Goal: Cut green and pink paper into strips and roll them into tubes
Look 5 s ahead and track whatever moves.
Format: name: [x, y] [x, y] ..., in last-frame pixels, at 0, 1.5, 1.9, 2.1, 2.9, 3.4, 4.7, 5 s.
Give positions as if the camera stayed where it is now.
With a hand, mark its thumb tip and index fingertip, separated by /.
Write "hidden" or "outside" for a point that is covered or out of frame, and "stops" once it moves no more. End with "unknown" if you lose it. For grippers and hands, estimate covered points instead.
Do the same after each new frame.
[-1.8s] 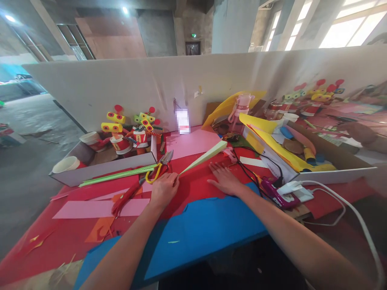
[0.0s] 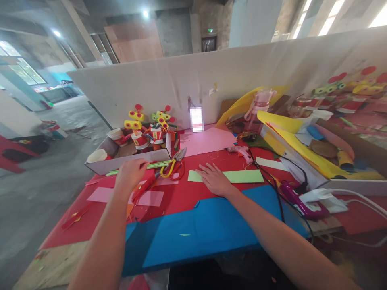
red-handled scissors: [142, 190] [171, 173] [171, 173] [172, 174] [175, 179] [176, 180] [177, 182] [179, 181]
left hand: [147, 164]/[149, 166] [174, 172]/[178, 168] [172, 172]/[178, 167] [172, 173]/[179, 169] [178, 179]/[185, 176] [179, 179]/[187, 177] [182, 180]/[186, 178] [183, 180]/[188, 179]
right hand: [202, 178]/[196, 170] [204, 175]/[199, 165] [204, 175]/[199, 166] [204, 175]/[199, 166] [205, 175]/[199, 169] [205, 175]/[199, 169] [211, 175]/[203, 171] [211, 175]/[203, 171]

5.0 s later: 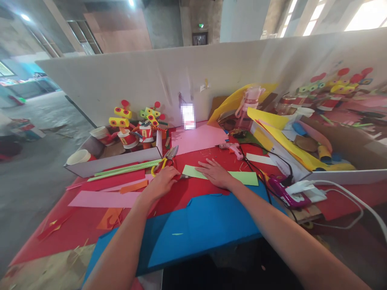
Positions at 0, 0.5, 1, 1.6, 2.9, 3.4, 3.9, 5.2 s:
light green paper strip: [221, 176] [220, 175] [218, 176] [214, 176] [214, 176] [210, 174] [209, 174] [205, 173]
red-handled scissors: [169, 181] [172, 181] [170, 179] [175, 179] [183, 182] [180, 180] [182, 180] [189, 182]
left hand: [174, 180]/[180, 178] [177, 180]/[183, 179] [175, 178]/[181, 176] [177, 178]/[184, 177] [187, 181]/[192, 180] [184, 179]/[191, 178] [185, 179]/[191, 178] [194, 181]/[201, 181]
right hand: [203, 173]/[194, 169] [203, 173]/[194, 169] [198, 171]/[192, 166] [208, 173]/[200, 169] [209, 172]/[201, 169] [202, 169]/[196, 164] [212, 173]/[203, 170] [208, 171]/[200, 168]

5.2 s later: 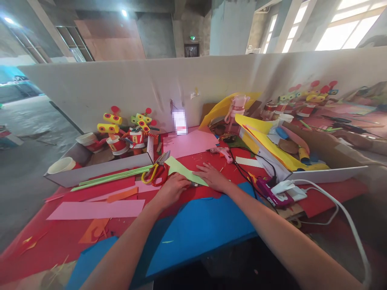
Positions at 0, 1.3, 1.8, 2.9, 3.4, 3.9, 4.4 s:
red-handled scissors: [181, 188] [183, 186] [186, 188] [193, 188] [198, 190] [198, 193] [155, 195]
left hand: [185, 186]/[192, 186] [187, 185]/[195, 185] [192, 188]/[200, 186] [198, 189]/[206, 187] [203, 191]/[210, 189] [199, 193]/[209, 191] [163, 172]/[170, 165]
right hand: [200, 176]/[192, 173] [210, 176]/[200, 173] [209, 176]/[201, 173] [212, 176]/[203, 172] [211, 176]/[203, 172] [211, 176]/[203, 172] [186, 173]/[185, 161]

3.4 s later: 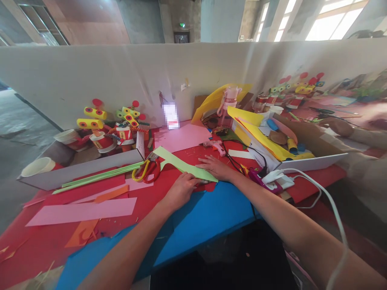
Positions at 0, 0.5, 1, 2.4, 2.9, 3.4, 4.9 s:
light green paper strip: [189, 168] [188, 168] [192, 167] [186, 165] [199, 175] [192, 176] [187, 176]
light green paper strip: hidden hidden [196, 171] [210, 170] [207, 173] [198, 175] [200, 176]
red-handled scissors: [191, 185] [191, 188] [146, 193] [131, 202] stops
left hand: [196, 185]/[203, 183] [192, 188]/[202, 185] [154, 168]/[161, 162] [167, 174]/[172, 169] [175, 183]/[177, 173] [174, 183]/[176, 177] [176, 188]/[181, 182]
right hand: [204, 171]/[196, 166] [205, 170]/[196, 166] [178, 168]/[178, 156] [179, 174]/[182, 158] [177, 179]/[181, 175] [190, 167]/[195, 170] [183, 184]/[179, 170]

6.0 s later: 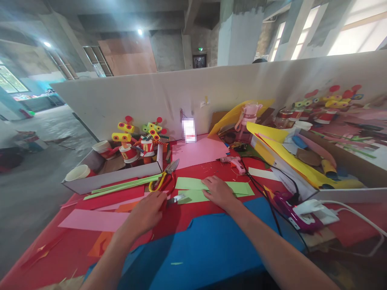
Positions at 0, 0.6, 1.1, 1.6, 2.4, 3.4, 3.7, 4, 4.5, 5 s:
light green paper strip: [209, 185] [208, 185] [211, 190] [211, 186] [206, 176] [211, 180] [211, 180] [211, 173] [213, 178] [208, 174]
light green paper strip: [209, 195] [209, 195] [208, 194] [207, 193] hidden [191, 191] [195, 185] [201, 190] [205, 226] [209, 227]
red-handled scissors: [155, 211] [135, 211] stops
left hand: [156, 209]/[166, 203] [188, 193]/[193, 190] [188, 200]/[192, 197] [190, 194]/[192, 195] unknown
right hand: [204, 190]/[201, 183] [208, 186]/[201, 183] [202, 200]/[202, 188] [205, 192]/[201, 185] [209, 180]/[203, 182] [201, 196]/[198, 194] [201, 196]/[205, 196] [206, 190]/[209, 181] [214, 187]/[219, 180] [214, 176]/[213, 175]

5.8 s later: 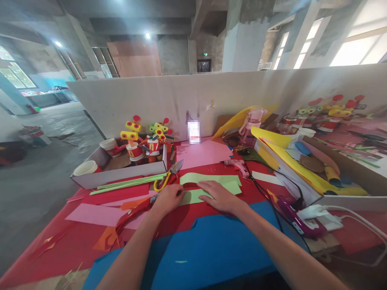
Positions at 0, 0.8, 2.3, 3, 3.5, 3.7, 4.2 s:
light green paper strip: [210, 179] [216, 180] [202, 172] stops
left hand: [184, 192]/[183, 198] [187, 195]/[187, 200] [197, 204]/[198, 202] [189, 195]/[189, 201] stops
right hand: [199, 196]/[196, 184] [204, 174]/[199, 173] [206, 199]/[203, 196] [211, 192]/[215, 196] stops

